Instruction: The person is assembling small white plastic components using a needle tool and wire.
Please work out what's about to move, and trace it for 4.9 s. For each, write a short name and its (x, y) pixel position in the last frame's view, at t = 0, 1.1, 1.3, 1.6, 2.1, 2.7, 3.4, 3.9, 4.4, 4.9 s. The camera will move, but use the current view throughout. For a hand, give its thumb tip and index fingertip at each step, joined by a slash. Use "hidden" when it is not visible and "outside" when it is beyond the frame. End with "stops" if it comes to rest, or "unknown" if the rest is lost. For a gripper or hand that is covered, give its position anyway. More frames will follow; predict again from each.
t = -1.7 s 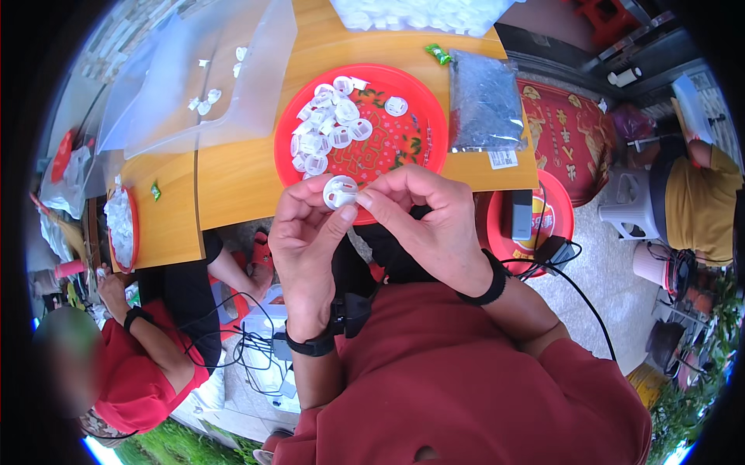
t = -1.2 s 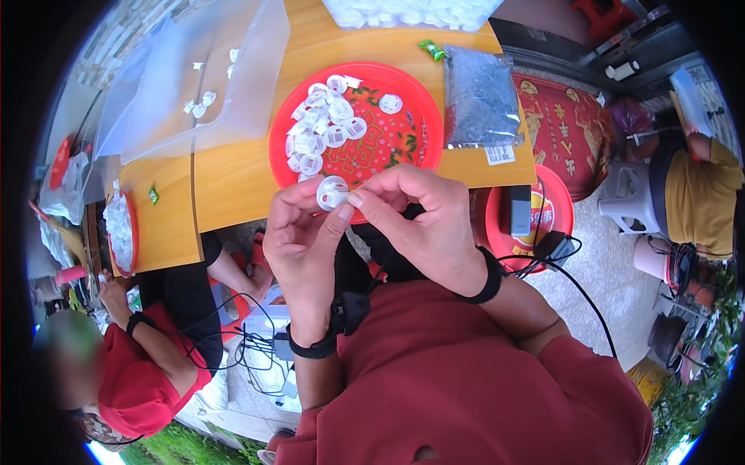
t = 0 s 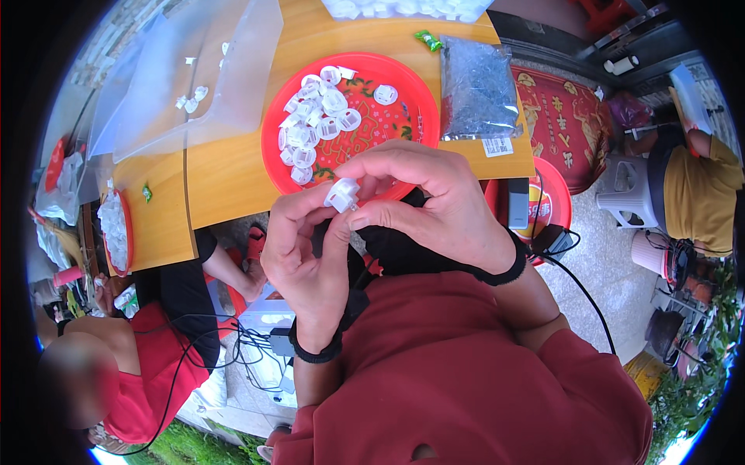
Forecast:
white plastic socket cap: (342, 194) (344, 205) (345, 209) (351, 201) (354, 195) (212, 78) stops
white plastic socket cap: (348, 120) (348, 120) (348, 120) (348, 120) (348, 120) (348, 120) (335, 123) (312, 179) stops
left hand: (349, 213)/(327, 191) (352, 216)/(326, 198) (353, 217)/(327, 203) (347, 209)/(337, 195) (345, 206)/(343, 187) (316, 126)/(311, 107) (334, 130)/(338, 127) (293, 166)/(320, 167) (314, 182)/(324, 172) (319, 187)/(318, 160)
right hand: (357, 217)/(347, 178) (356, 228)/(349, 183) (356, 234)/(351, 188) (361, 224)/(353, 182) (364, 212)/(358, 172) (420, 130)/(424, 126) (389, 142)/(392, 142) (367, 155)/(368, 157) (371, 171)/(361, 152) (374, 174)/(369, 133)

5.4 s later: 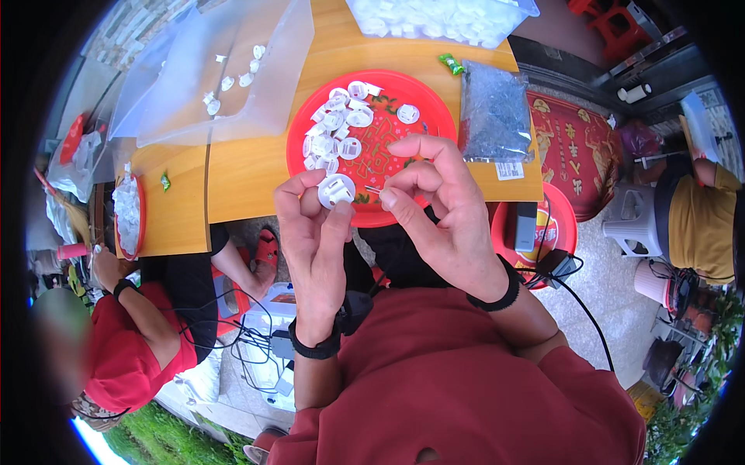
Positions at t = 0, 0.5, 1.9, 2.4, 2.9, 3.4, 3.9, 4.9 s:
white plastic socket cap: (336, 192) (348, 193) (350, 198) (350, 199) (358, 199) (375, 195) (377, 205) (373, 206)
small metal wire pin: (374, 189) (364, 198) (366, 199) (366, 199) (372, 205) (378, 212) stops
left hand: (339, 202)/(326, 167) (352, 206)/(334, 178) (359, 210)/(341, 182) (359, 213)/(341, 184) (362, 216)/(350, 184) (367, 217)/(350, 187) (372, 221)/(358, 197) (360, 216)/(355, 198)
right hand: (386, 199)/(397, 152) (374, 207)/(384, 155) (380, 208)/(387, 164) (381, 207)/(383, 163) (372, 211)/(379, 162) (383, 222)/(382, 185) (390, 234)/(389, 188) (384, 227)/(390, 182)

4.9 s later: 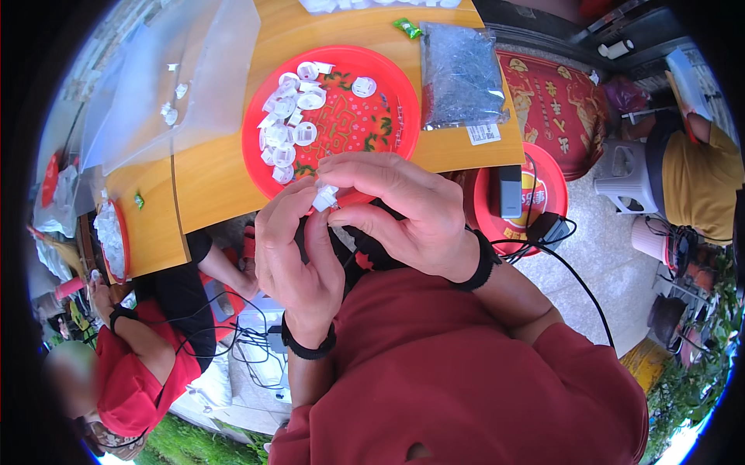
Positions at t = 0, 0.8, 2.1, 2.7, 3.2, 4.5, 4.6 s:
white plastic socket cap: (325, 196) hidden (198, 71) stops
white plastic socket cap: (305, 134) (305, 134) (251, 207) (286, 203) (275, 202) (284, 200) (285, 200)
small metal wire pin: hidden hidden hidden (317, 185) (312, 207) stops
left hand: (315, 208)/(302, 192) (135, 100)/(115, 96) (265, 209)/(255, 182) (299, 207)/(281, 177) (299, 208)/(282, 171) (306, 210)/(281, 186) (306, 210)/(282, 185)
right hand: (339, 218)/(331, 170) (385, 153)/(385, 141) (327, 166)/(334, 166) (335, 186)/(317, 147) (342, 210)/(311, 163) (332, 213)/(323, 122) (333, 213)/(323, 122)

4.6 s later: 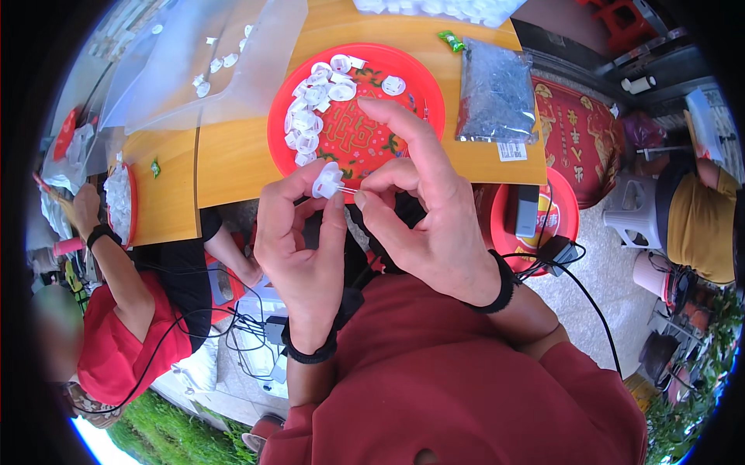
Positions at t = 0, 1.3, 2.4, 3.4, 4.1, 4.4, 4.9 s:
white plastic socket cap: (327, 180) (340, 193) (349, 206) (348, 195) (349, 189) (324, 165) (213, 39)
small metal wire pin: (348, 191) (353, 207) (362, 215) (364, 209) hidden hidden hidden
left hand: (337, 198)/(318, 169) (347, 213)/(336, 177) (351, 219)/(333, 190) (351, 204)/(347, 182) (355, 204)/(350, 171) (323, 176)/(310, 138) (364, 81)/(368, 54)
right hand: (368, 203)/(375, 112) (363, 214)/(361, 141) (363, 230)/(360, 182) (371, 199)/(367, 173) (372, 209)/(367, 168) (382, 192)/(386, 148) (431, 145)/(427, 137)

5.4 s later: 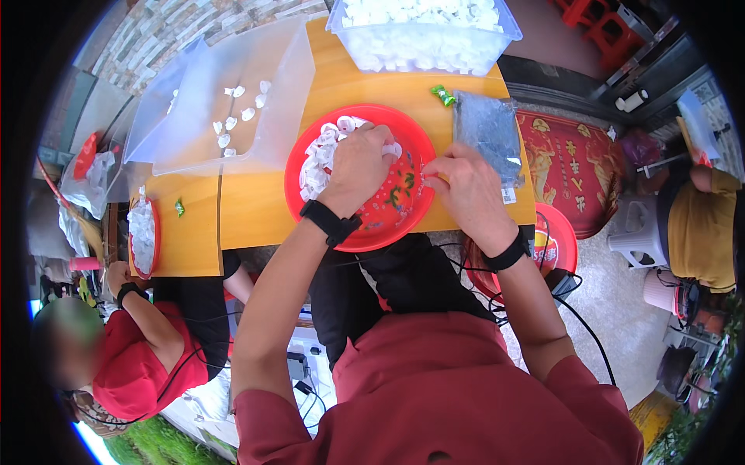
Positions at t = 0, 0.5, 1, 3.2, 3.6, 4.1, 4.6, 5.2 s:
white plastic socket cap: (392, 150) (341, 224) (343, 237) (346, 235) (347, 234) (352, 241) (359, 231) (358, 234)
left hand: (386, 154)/(386, 139) (346, 229)/(334, 216) (343, 236)/(341, 225) (351, 244)/(340, 215) (351, 246)/(339, 218) (348, 248)/(336, 221) (360, 245)/(349, 225) (360, 249)/(347, 230)
right hand: (434, 181)/(435, 175) (411, 201)/(413, 200) (408, 189)/(411, 186) (378, 229)/(384, 228) (374, 239)/(383, 236) stops

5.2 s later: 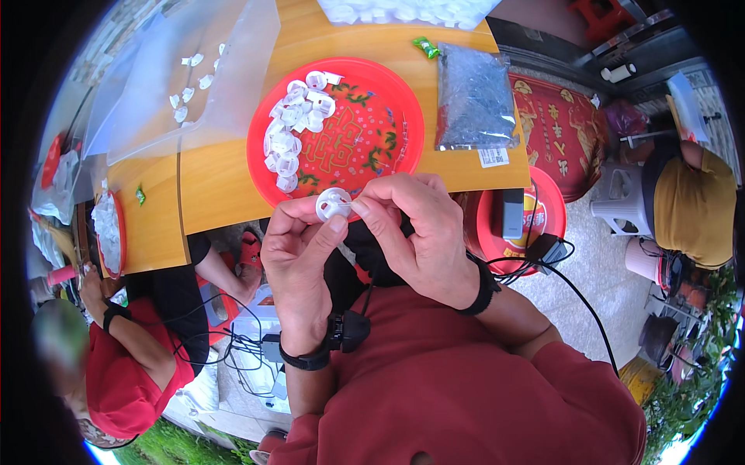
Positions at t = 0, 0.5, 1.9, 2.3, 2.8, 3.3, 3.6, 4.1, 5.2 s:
white plastic socket cap: (334, 205) (326, 204) (339, 206) (340, 215) (343, 222) (337, 221) (332, 210) (329, 208) (181, 86)
small metal wire pin: (348, 203) (342, 203) (352, 222) (354, 228) (357, 233) (352, 227) (350, 224) hidden hidden
left hand: (337, 222)/(320, 201) (340, 221)/(316, 204) (342, 227)/(319, 201) (344, 233)/(323, 205) (350, 237)/(324, 213) (339, 227)/(327, 209) (338, 222)/(326, 197) (340, 213)/(334, 193) (317, 132)/(321, 110)
right hand: (360, 209)/(368, 201) (356, 209)/(368, 206) (357, 238)/(350, 186) (360, 245)/(354, 196) (363, 249)/(357, 197) (355, 244)/(353, 199) (357, 234)/(351, 191) (370, 208)/(358, 185) (400, 156)/(403, 153)

